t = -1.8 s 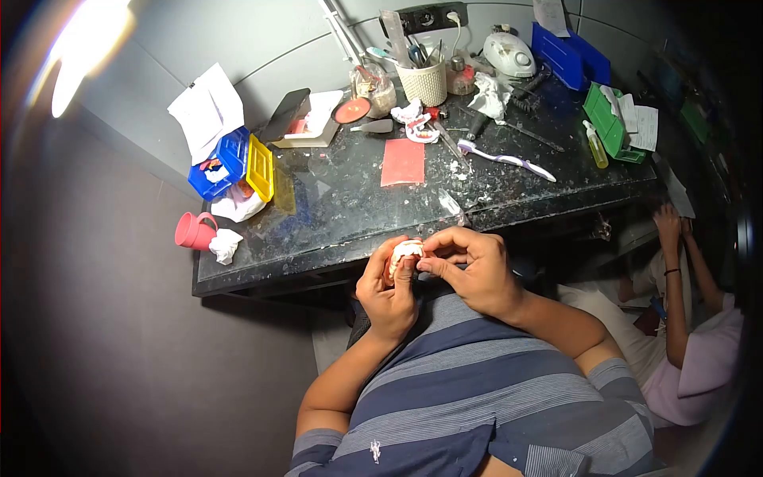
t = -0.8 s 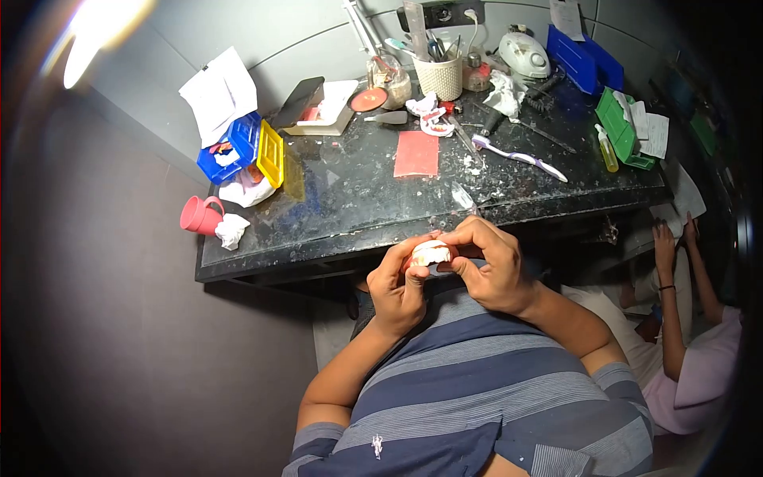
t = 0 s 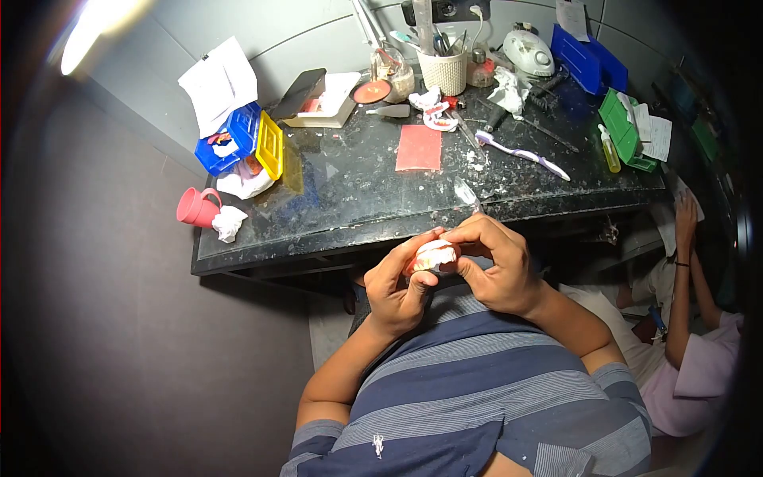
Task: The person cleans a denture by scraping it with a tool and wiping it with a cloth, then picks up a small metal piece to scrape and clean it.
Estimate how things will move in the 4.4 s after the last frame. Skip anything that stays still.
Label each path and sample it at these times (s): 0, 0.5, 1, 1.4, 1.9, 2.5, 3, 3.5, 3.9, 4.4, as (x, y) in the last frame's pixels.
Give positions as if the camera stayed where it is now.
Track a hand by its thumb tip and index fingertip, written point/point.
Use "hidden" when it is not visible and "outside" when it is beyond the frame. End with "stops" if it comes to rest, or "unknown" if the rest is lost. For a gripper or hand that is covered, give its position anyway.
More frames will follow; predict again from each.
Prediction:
pink and white denture: (436, 254) (433, 251) (447, 243) (448, 247) (446, 252) (448, 252) (460, 251) (465, 265) (468, 271) (458, 262)
left hand: (439, 276)/(430, 234) (428, 262)/(426, 238) (414, 237)/(446, 245) (423, 243)/(443, 253) (423, 245)/(441, 257) (424, 246)/(443, 262) (424, 263)/(437, 252) (433, 286)/(436, 257) (440, 300)/(439, 263) (435, 264)/(442, 249)
right hand: (456, 259)/(451, 239) (447, 263)/(442, 236) (454, 242)/(453, 247) (460, 238)/(456, 251) (462, 242)/(453, 254) (461, 239)/(454, 256) (481, 237)/(461, 251) (488, 247)/(461, 262) (491, 250)/(461, 265) (467, 265)/(446, 249)

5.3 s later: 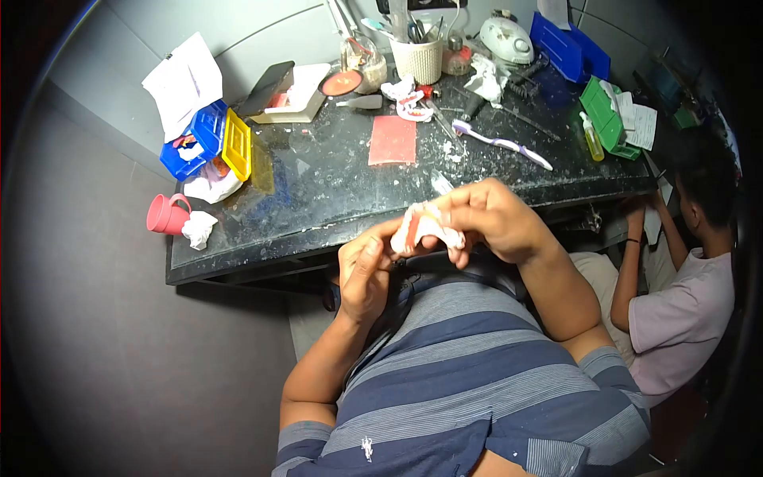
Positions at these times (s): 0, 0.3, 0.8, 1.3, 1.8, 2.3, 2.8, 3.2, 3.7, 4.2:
pink and white denture: (426, 227) (378, 182) (353, 152) (355, 160) (358, 159) (374, 165) (378, 177) (383, 180) (389, 184) (394, 188)
crumpled white wiping tissue: (484, 79) (484, 79) (460, 63) (367, 160) (384, 208) (389, 211) (397, 152) (389, 158) (399, 169) (357, 162)
left hand: (371, 242)/(407, 217) (385, 203)/(389, 165) (386, 178)/(343, 130) (394, 194)/(358, 142) (392, 196)/(357, 144) (398, 204)/(370, 150) (404, 207)/(371, 150) (402, 203)/(370, 153) (405, 207)/(379, 156) (406, 215)/(394, 181)
right hand: (443, 215)/(428, 226) (427, 129)/(445, 137) (477, 63)/(472, 54) (410, 175)/(382, 164) (405, 210)/(386, 181) (419, 213)/(389, 186) (413, 151)/(404, 145) (395, 172)/(393, 157) (408, 180)/(399, 165) (395, 158)/(394, 149)

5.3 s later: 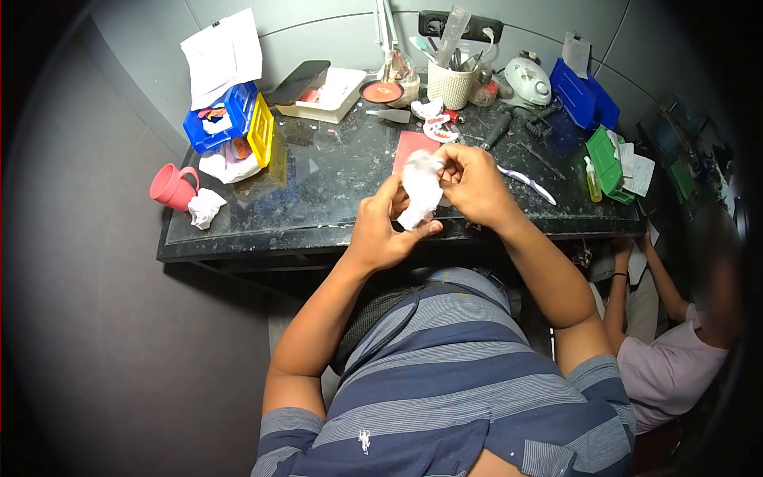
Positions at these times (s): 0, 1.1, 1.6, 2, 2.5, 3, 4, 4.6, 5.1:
pink and white denture: hidden (405, 177) (409, 199) (410, 199) (410, 199) (411, 199) (401, 191) (365, 198) (380, 206)
crumpled white wiping tissue: (421, 187) (419, 174) (407, 153) (402, 158) (405, 163) (403, 164) (474, 148) (394, 189) (410, 221)
left hand: (439, 226)/(423, 181) (429, 223)/(413, 172) (419, 212)/(421, 187) (417, 213)/(419, 189) (420, 209)/(421, 186) (420, 212)/(419, 189) (385, 188)/(410, 170) (340, 179)/(386, 172) (375, 171)/(404, 185)
right hand: (438, 185)/(429, 171) (427, 186)/(426, 177) (414, 176)/(427, 173) (412, 177)/(421, 173) (417, 182)/(427, 174) (423, 182)/(427, 178) (494, 146)/(478, 136) (412, 202)/(413, 183) (413, 224)/(416, 205)

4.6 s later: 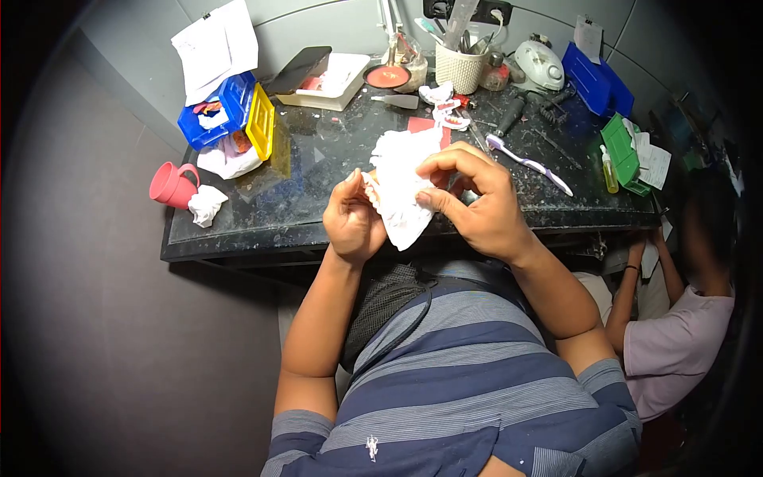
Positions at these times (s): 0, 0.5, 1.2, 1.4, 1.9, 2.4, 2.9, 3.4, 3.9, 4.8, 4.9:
pink and white denture: (372, 192) (389, 199) hidden hidden hidden hidden hidden (386, 185) (370, 172) (378, 162) (379, 162)
crumpled white wiping tissue: (404, 182) (421, 217) (397, 208) (404, 206) (397, 205) (395, 201) (405, 203) (413, 202) (439, 158) (402, 150) (403, 151)
left hand: (345, 173)/(394, 164) (383, 162)/(414, 176) (391, 150)/(423, 168) (379, 154)/(408, 180) (369, 148)/(412, 175) (366, 150)/(413, 175) (366, 149)/(406, 178) (360, 149)/(404, 178) (361, 153)/(379, 171) (348, 149)/(398, 156) (347, 149)/(400, 154)
right hand: (424, 197)/(425, 176) (425, 220)/(428, 200) (404, 211)/(410, 195) (412, 204)/(416, 192) (402, 203)/(410, 187) (390, 201)/(413, 185) (391, 201)/(407, 185) (419, 191)/(416, 180) (444, 155)/(439, 147) (409, 154)/(407, 147) (408, 154)/(407, 147)

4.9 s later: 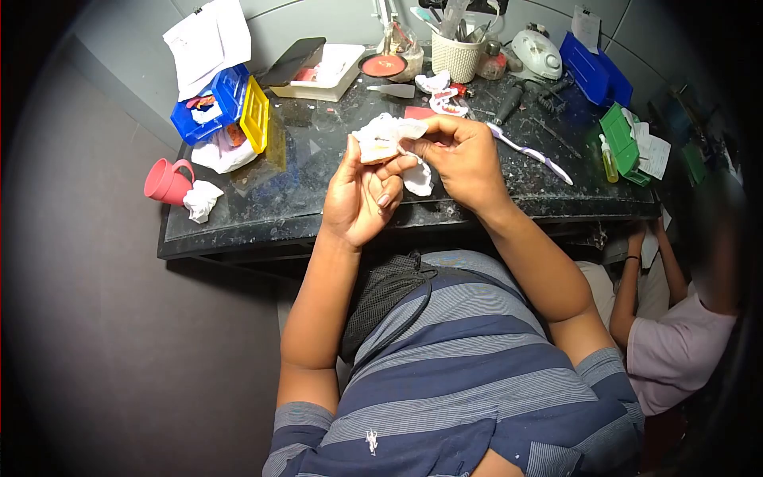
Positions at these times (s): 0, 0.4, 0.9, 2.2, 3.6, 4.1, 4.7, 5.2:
pink and white denture: (376, 151) (375, 152) hidden hidden hidden hidden hidden (399, 169)
crumpled white wiping tissue: (401, 140) (433, 118) (401, 159) (410, 155) (411, 160) (410, 157) (413, 156) (472, 128)
left hand: (343, 139)/(398, 143) (399, 156)/(391, 139) (416, 173)/(381, 131) (428, 180)/(390, 146) (430, 187)/(394, 149) (428, 185)/(393, 146) (431, 187)/(391, 147) (426, 171)/(380, 143)
right hand: (405, 143)/(405, 135) (451, 127)/(444, 118) (402, 164)/(400, 152) (416, 182)/(420, 172) (412, 174)/(422, 166) (408, 172)/(420, 165) (419, 178)/(427, 169) (496, 139)/(502, 126)

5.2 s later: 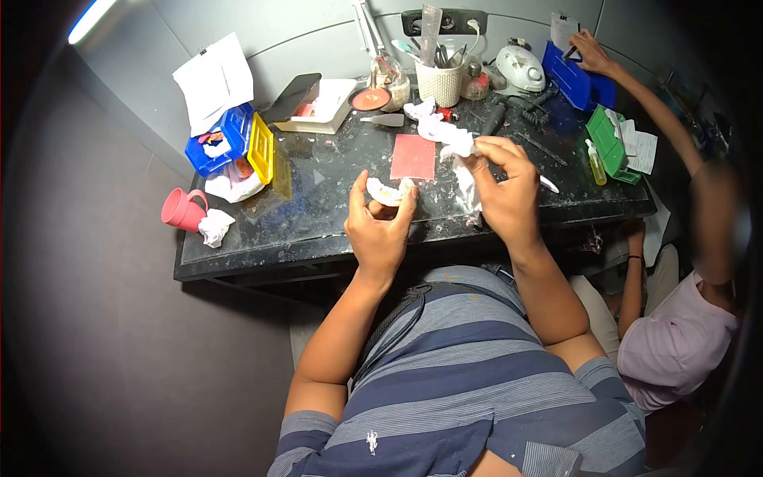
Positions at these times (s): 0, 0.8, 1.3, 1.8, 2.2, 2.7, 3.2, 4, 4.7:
pink and white denture: (387, 193) (393, 194) (403, 196) (452, 190) (497, 173) (608, 86) hidden hidden hidden
crumpled white wiping tissue: (455, 149) (475, 150) (488, 116) (497, 134) stops
green plastic bin with papers: (615, 145) (615, 145) (615, 145) (615, 145) (615, 145) (615, 145) (618, 146) (608, 69) (617, 69)
left hand: (411, 193)/(370, 171) (416, 195)/(382, 170) (424, 199)/(389, 161) (459, 211)/(432, 149) (472, 199)/(436, 130) (391, 185)/(364, 150) (392, 189)/(366, 157) (391, 187)/(365, 157) (369, 167)/(346, 149)
right hand: (470, 158)/(475, 145) (480, 146)/(486, 135) (505, 124)/(518, 103) (490, 179)/(472, 173) (531, 162)/(518, 162) (618, 83)/(617, 85) (636, 147)/(646, 157) (625, 74)/(631, 79) (637, 83)/(634, 85)

